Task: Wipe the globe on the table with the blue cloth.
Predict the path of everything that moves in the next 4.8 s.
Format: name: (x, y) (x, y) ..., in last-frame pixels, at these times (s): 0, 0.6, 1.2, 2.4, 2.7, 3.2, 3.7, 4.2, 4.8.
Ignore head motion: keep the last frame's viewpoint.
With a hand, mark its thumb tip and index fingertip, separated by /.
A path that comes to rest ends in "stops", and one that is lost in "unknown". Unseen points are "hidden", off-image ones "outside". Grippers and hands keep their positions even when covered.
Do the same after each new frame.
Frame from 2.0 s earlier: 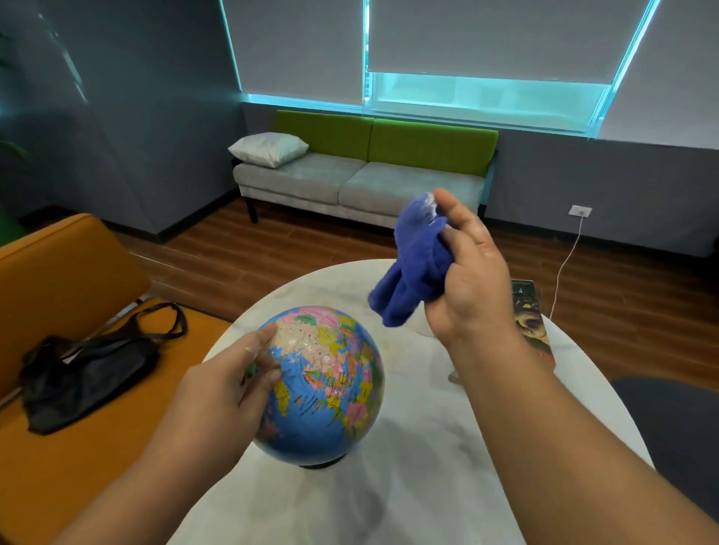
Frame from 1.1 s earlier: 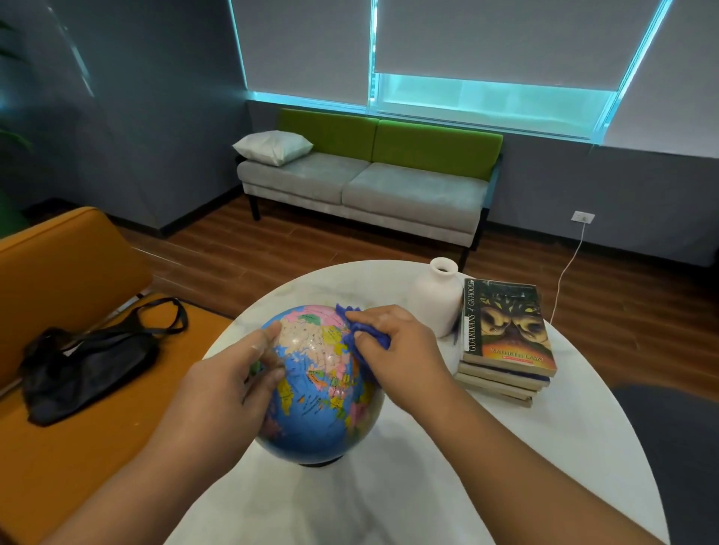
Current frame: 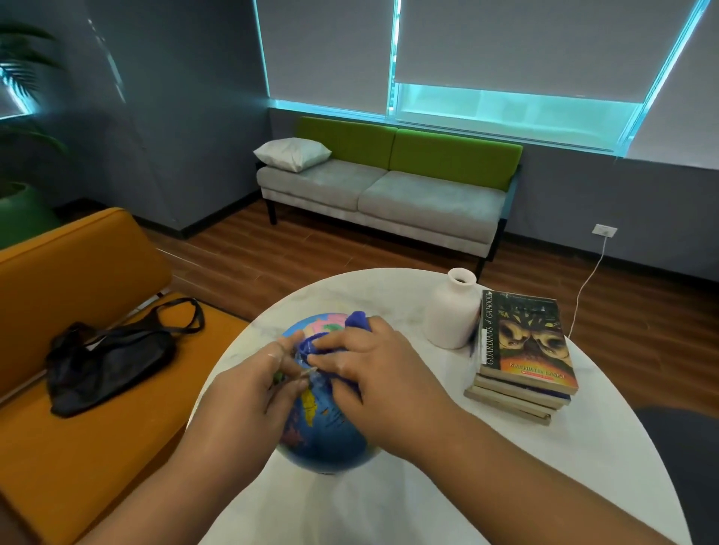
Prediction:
blue cloth: (340, 343) (374, 350) (379, 338) (370, 326) (394, 345) (373, 319) (306, 335) (413, 396) (359, 368)
left hand: (304, 377)/(304, 382) (297, 375)/(298, 384) (296, 378)/(308, 372) (306, 392)/(304, 395) (302, 387)/(303, 391) (301, 379)/(306, 386) (298, 388)/(302, 393) (298, 380)/(300, 382) (297, 368)/(296, 376)
right hand: (327, 371)/(303, 356) (360, 348)/(343, 324) (369, 324)/(349, 311) (364, 316)/(339, 312) (387, 342)/(365, 327) (368, 314)/(346, 308) (297, 334)/(278, 341) (394, 365)/(392, 376) (350, 392)/(327, 361)

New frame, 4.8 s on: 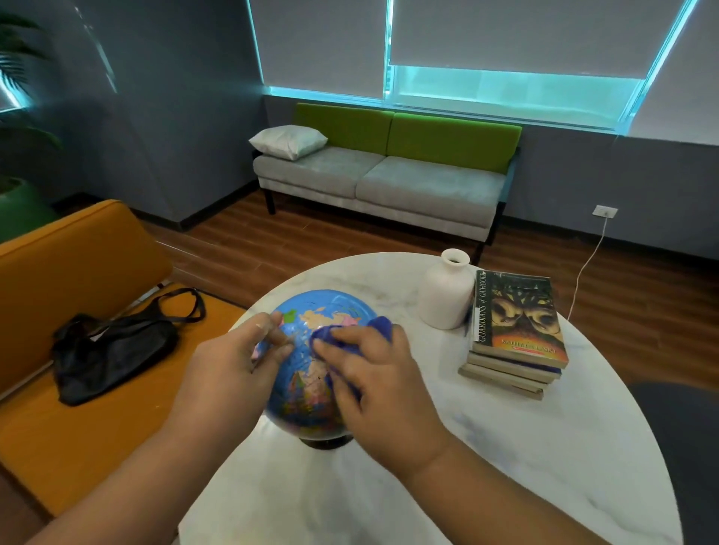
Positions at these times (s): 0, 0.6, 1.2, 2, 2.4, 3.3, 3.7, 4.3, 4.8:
desk globe on black stand: (320, 365) (316, 355) (320, 343) (313, 310) (320, 312) (319, 313) (319, 310) (324, 298) (326, 299)
blue cloth: (348, 343) (416, 416) (415, 449) (374, 379) (377, 378) (375, 388) (366, 417) (364, 405) (350, 402)
left hand: (288, 345)/(287, 352) (252, 381)/(253, 350) (260, 396)/(272, 395) (259, 352)/(265, 356) (263, 352)/(267, 357) (266, 356)/(270, 360) (267, 354)/(271, 357) (301, 359)/(302, 360) (302, 358)/(303, 362)
right hand: (340, 366)/(317, 337) (408, 443)/(388, 420) (415, 445)/(392, 443) (350, 393)/(343, 375) (351, 399)/(345, 390) (352, 408)/(339, 390) (361, 421)/(345, 395) (361, 406)/(347, 383) (345, 403)/(338, 398)

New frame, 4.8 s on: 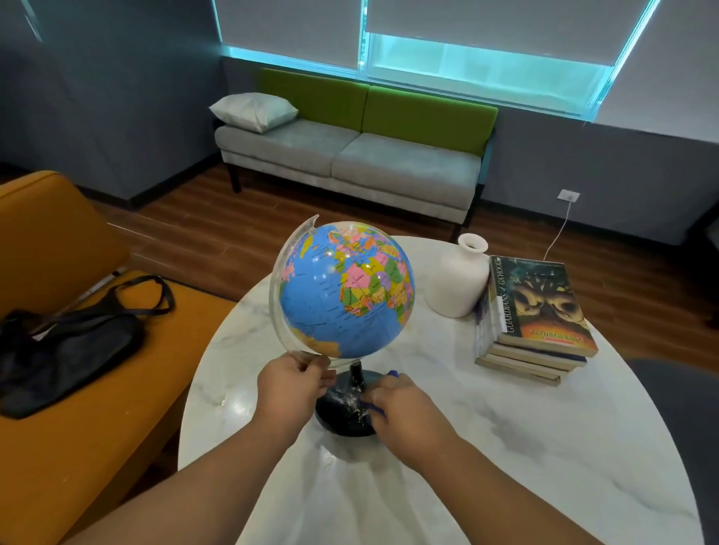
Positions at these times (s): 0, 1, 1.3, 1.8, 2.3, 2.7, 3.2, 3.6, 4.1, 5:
desk globe on black stand: (345, 291) (348, 294) (348, 293) (350, 298) (351, 302) (346, 301) stops
blue cloth: (376, 403) (372, 412) (367, 413) (391, 408) (364, 416) (390, 405) (364, 422) (395, 390) (400, 394) (397, 439)
right hand: (373, 405)/(362, 399) (367, 423)/(352, 419) (370, 428)/(349, 420) (393, 439)/(372, 426) (371, 435)/(349, 426) (386, 404)/(375, 396) (367, 432)/(348, 425) (377, 417)/(355, 400) (381, 426)/(359, 410) (388, 433)/(371, 399)

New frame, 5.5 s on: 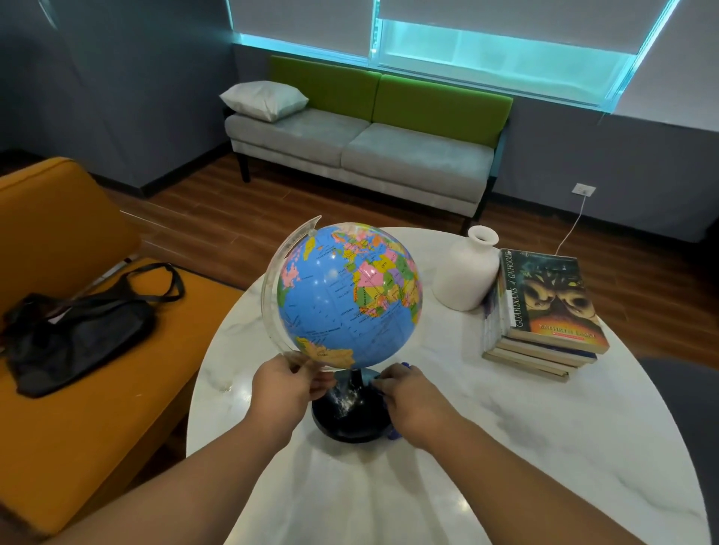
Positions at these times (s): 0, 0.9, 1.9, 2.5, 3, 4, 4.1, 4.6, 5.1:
desk globe on black stand: (348, 298) (393, 344) (437, 337) (382, 331) (363, 312) (341, 316) (344, 319) (339, 314) (348, 311)
blue cloth: (392, 429) (391, 442) (439, 456) (438, 444) (451, 439) (397, 438) (396, 438) (398, 419) (381, 432)
left hand: (314, 358)/(319, 363) (356, 422)/(369, 410) (357, 402)/(361, 371) (348, 355)/(357, 346) (353, 381)/(352, 361) (338, 394)/(339, 371) (338, 394)/(341, 371) (341, 393)/(341, 369) (341, 383)/(348, 367)
right hand: (382, 399)/(366, 374) (376, 437)/(373, 424) (449, 411)/(440, 423) (418, 382)/(414, 395) (433, 402)/(431, 393) (374, 407)/(368, 403) (374, 408)/(369, 405) (393, 395)/(385, 386) (377, 431)/(369, 415)

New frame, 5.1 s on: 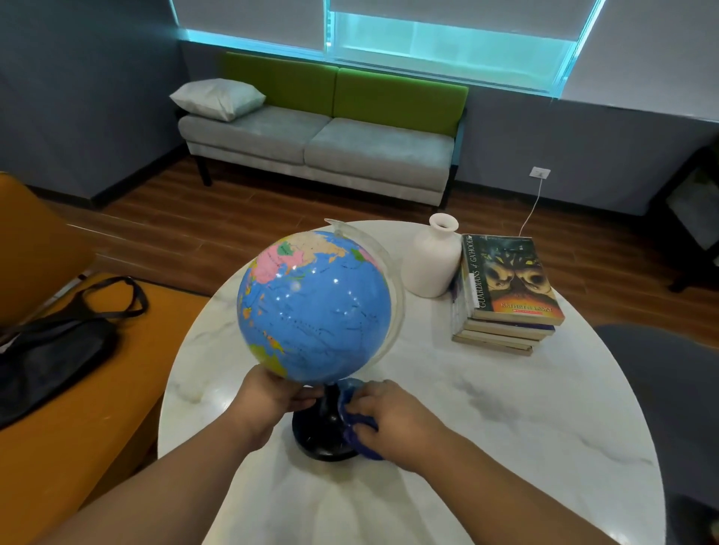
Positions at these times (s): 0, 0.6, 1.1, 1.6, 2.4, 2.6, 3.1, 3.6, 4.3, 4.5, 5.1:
desk globe on black stand: (315, 308) (325, 308) (331, 300) (344, 295) (332, 291) (343, 293) (336, 300) (339, 303) (338, 303) (337, 299) (332, 308)
blue cloth: (357, 424) (357, 418) (368, 431) (360, 448) (387, 437) (366, 450) (381, 446) (368, 474) (381, 438) (353, 449) (360, 446)
left hand: (312, 380)/(319, 364) (311, 378)/(319, 369) (318, 371)/(323, 365) (326, 360)/(326, 363) (328, 357)/(326, 359) (330, 359)/(329, 359) (320, 370)/(322, 365) (316, 371)/(321, 369) (336, 384)/(326, 376) (329, 377)/(327, 371) (320, 377)/(313, 374)
right hand: (353, 424)/(344, 409) (358, 423)/(340, 409) (374, 427)/(349, 410) (354, 432)/(336, 421) (390, 418)/(365, 403) (369, 436)/(347, 420) (369, 409)/(353, 403) (360, 430)/(351, 419) (375, 429)/(354, 407) (353, 492)/(335, 459) (365, 499)/(352, 465)

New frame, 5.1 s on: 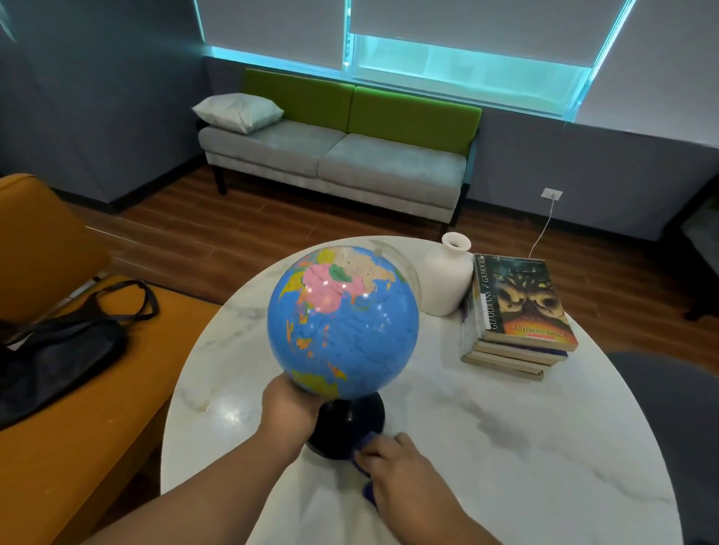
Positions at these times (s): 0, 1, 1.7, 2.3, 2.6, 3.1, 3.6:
desk globe on black stand: (343, 323) (337, 348) (383, 366) (380, 372) (383, 374) (389, 379) (405, 345)
blue cloth: (365, 465) (400, 458) (455, 438) (366, 486) (373, 489) (384, 495) (413, 492)
left hand: (327, 392)/(320, 388) (255, 310)/(290, 313) (281, 357)/(306, 359) (299, 363)/(329, 387) unknown
right hand: (368, 522)/(356, 485) (406, 422)/(402, 381) (446, 395)/(439, 379) (361, 426)/(367, 435) unknown

